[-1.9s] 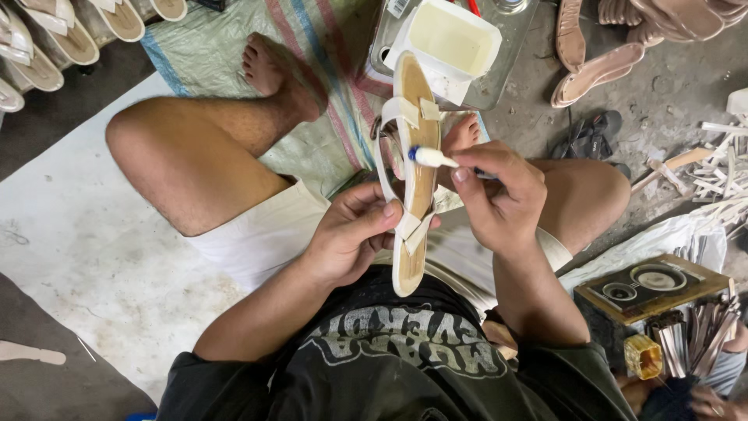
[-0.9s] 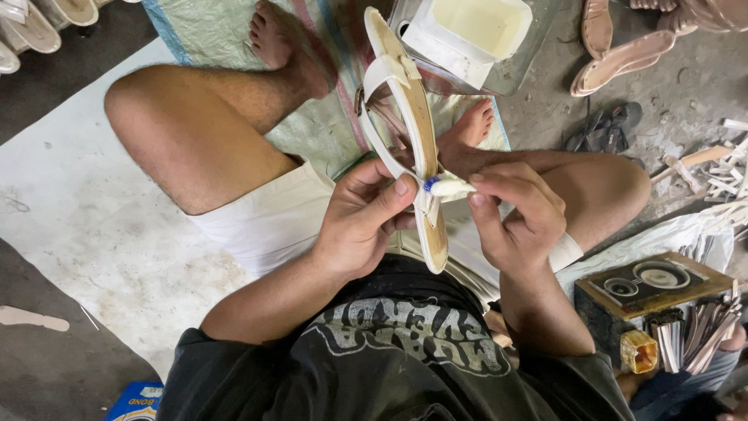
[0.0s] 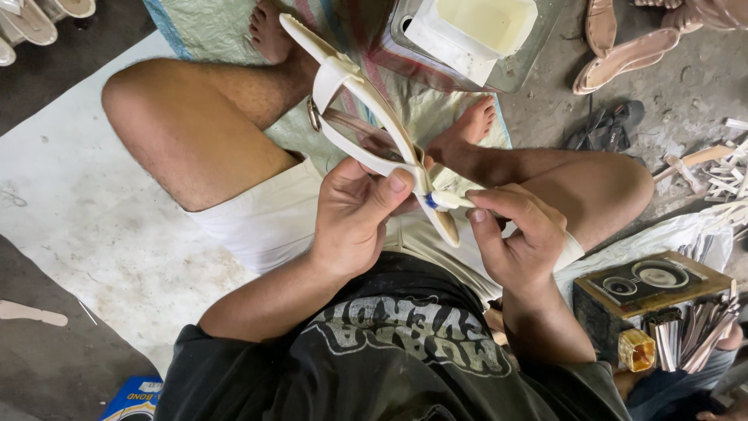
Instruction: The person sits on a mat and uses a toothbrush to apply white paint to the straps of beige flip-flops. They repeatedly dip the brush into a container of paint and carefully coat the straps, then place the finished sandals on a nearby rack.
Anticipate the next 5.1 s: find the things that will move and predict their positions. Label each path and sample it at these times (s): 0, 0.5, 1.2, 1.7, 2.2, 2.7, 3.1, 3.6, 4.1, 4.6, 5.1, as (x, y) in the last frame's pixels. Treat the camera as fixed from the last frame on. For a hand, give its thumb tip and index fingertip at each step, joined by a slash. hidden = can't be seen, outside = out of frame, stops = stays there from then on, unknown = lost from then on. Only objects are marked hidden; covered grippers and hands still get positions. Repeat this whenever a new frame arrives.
white and blue toothbrush: (464, 202) (464, 197) (475, 261) (545, 174) (517, 46) (521, 53) (446, 196) (435, 209) (442, 189) (470, 144) (469, 168)
beige sandal with white buckled straps: (374, 123) (378, 127) (393, 131) (434, 129) (403, 143) (376, 146) (398, 158) (398, 154) (409, 159) (415, 206) (411, 210)
left hand: (399, 178)/(407, 158) (401, 178)/(414, 162) (381, 148)/(404, 136) (423, 177)/(420, 155) (411, 185)/(383, 138) (391, 172)/(361, 134) (400, 180)/(377, 179) (401, 170)/(383, 174) (415, 192)/(392, 135) (395, 217)/(412, 152) (396, 209)/(422, 147)
right hand: (474, 203)/(480, 194) (474, 197)/(480, 190) (446, 212)/(476, 203) (496, 160)/(515, 157) (524, 63)/(530, 49) (534, 60)/(530, 51) (455, 204)/(453, 188) (440, 214)/(444, 203) (450, 194)/(454, 182) (477, 154)/(486, 143) (482, 165)/(489, 159)

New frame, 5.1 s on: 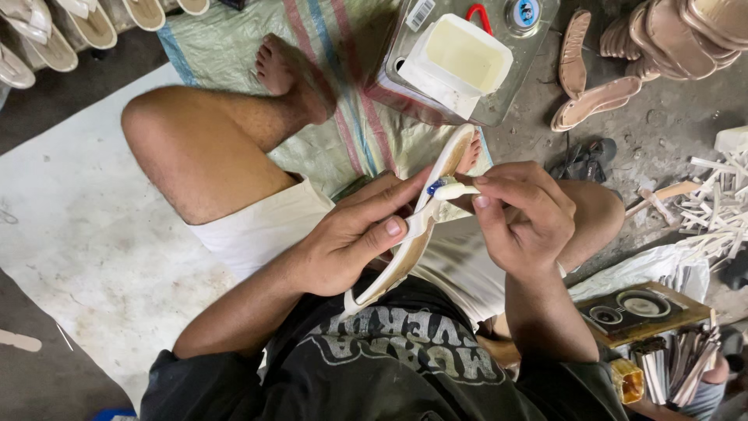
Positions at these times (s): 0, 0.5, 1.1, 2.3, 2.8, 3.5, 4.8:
white and blue toothbrush: (467, 189) (475, 200) (496, 78) (455, 188) (450, 198) (429, 236) (440, 181)
beige sandal with white buckled straps: (415, 225) (405, 241) (387, 213) (413, 220) (408, 217) (397, 168) (397, 209)
left hand: (402, 223)/(426, 169) (400, 231)/(430, 182) (379, 185)/(395, 191) (405, 211)/(418, 217) (398, 207)/(418, 208) (380, 173)/(400, 170) (388, 175)/(405, 181)
right hand: (479, 187)/(485, 181) (477, 201)/(481, 196) (498, 82)/(495, 75) (462, 189)/(467, 183) (465, 201)/(468, 193) (433, 233)/(440, 228) (457, 186)/(464, 177)

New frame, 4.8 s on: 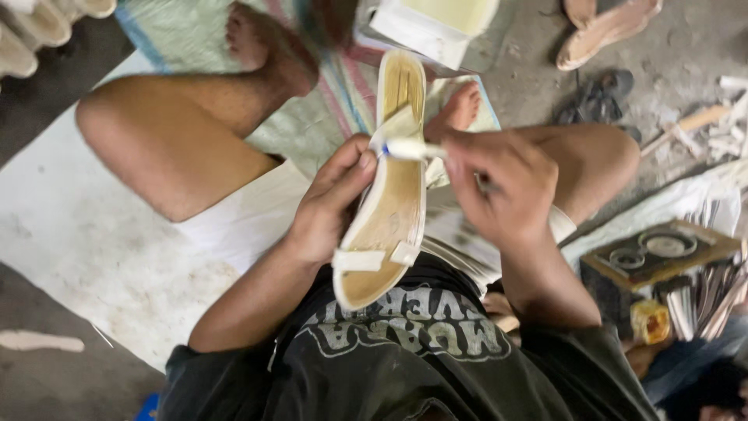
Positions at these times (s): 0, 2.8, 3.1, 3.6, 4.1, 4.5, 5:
white and blue toothbrush: (432, 152) (503, 128) (462, 90) (455, 144) (475, 7) (492, 73) (426, 157)
beige sandal with white buckled straps: hidden outside (407, 8) (372, 114) (356, 140) (353, 131) (371, 116)
left hand: (374, 152)/(394, 156) outside (379, 148)/(400, 152) (366, 127)/(352, 68) (382, 179)/(331, 104) (377, 166)/(329, 115) (400, 167)/(380, 155)
right hand: (451, 156)/(457, 146) (464, 130)/(477, 130) (445, 125)/(434, 94) (410, 200)/(442, 170) (485, 22)/(483, 8) (513, 81)/(508, 71) (436, 167)/(437, 154)

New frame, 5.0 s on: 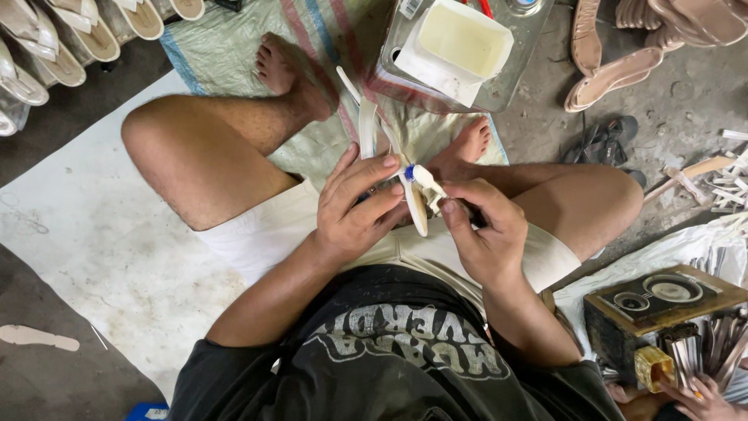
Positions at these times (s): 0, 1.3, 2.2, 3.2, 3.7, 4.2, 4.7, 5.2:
white and blue toothbrush: (437, 191) (447, 196) (457, 226) (506, 78) (440, 175) (443, 179) (441, 193) (433, 231)
beige sandal with white buckled straps: (388, 152) (418, 199) (413, 226) (382, 210) (404, 213) (407, 216) (401, 211) (397, 199)
left hand: (413, 199)/(396, 189) (427, 252)/(407, 179) (404, 266)/(414, 162) (353, 159)/(385, 163) (388, 191)/(404, 179) (391, 199)/(410, 183) (384, 193)/(400, 174) (365, 172)/(386, 160)
right hand: (447, 200)/(448, 189) (456, 199)/(465, 191) (468, 219)/(472, 212) (517, 80)/(516, 79) (448, 183)/(451, 173) (456, 182)/(459, 175) (453, 194)/(457, 188) (445, 225)/(449, 214)

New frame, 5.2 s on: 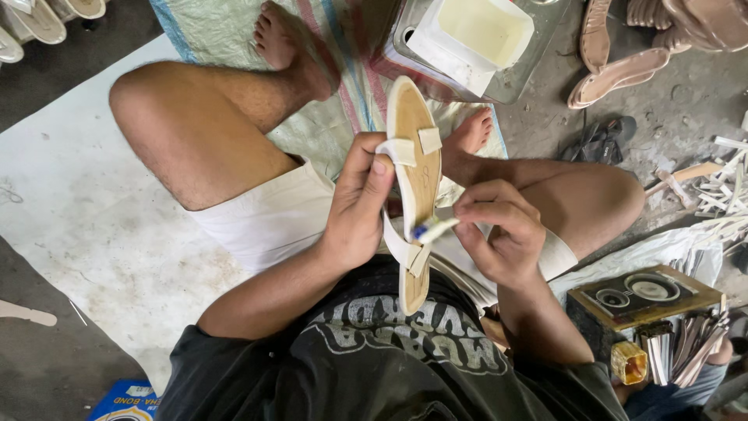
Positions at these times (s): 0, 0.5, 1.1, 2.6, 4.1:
white and blue toothbrush: (446, 226) (504, 209) (526, 50) (454, 192) (460, 208)
beige sandal with white buckled straps: (414, 191) (414, 121) (390, 144) (418, 151) (372, 134)
left hand: (383, 160)/(404, 149) (371, 163)/(402, 139) (373, 153)/(399, 138) (407, 185)/(431, 170) (402, 184)/(406, 146)
right hand: (458, 220)/(464, 209) (444, 224)/(442, 199) (528, 56)/(526, 47) (463, 194)/(469, 188) (473, 212)/(476, 205)

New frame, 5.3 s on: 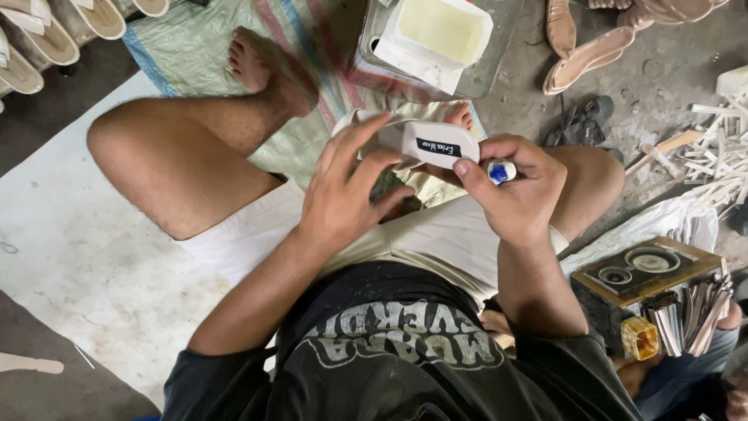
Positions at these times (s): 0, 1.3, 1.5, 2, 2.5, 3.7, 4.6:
white and blue toothbrush: (503, 173) (418, 201) (425, 195) (424, 208) (456, 130) (565, 205) (461, 152)
beige sandal with white buckled straps: (411, 140) (383, 157) (385, 157) (391, 161) (402, 192) (387, 218) (388, 192)
left hand: (403, 194)/(387, 164) (387, 179)/(366, 183) (388, 178)/(372, 181) (388, 178)/(374, 158) (386, 208)/(395, 145) (374, 193)/(399, 142) (376, 176)/(392, 181)
right hand: (464, 162)/(478, 155) (430, 207)/(427, 191) (431, 201)/(429, 188) (433, 211)/(434, 201) (464, 144)/(466, 132) (561, 190)/(542, 186) (469, 156)/(465, 141)

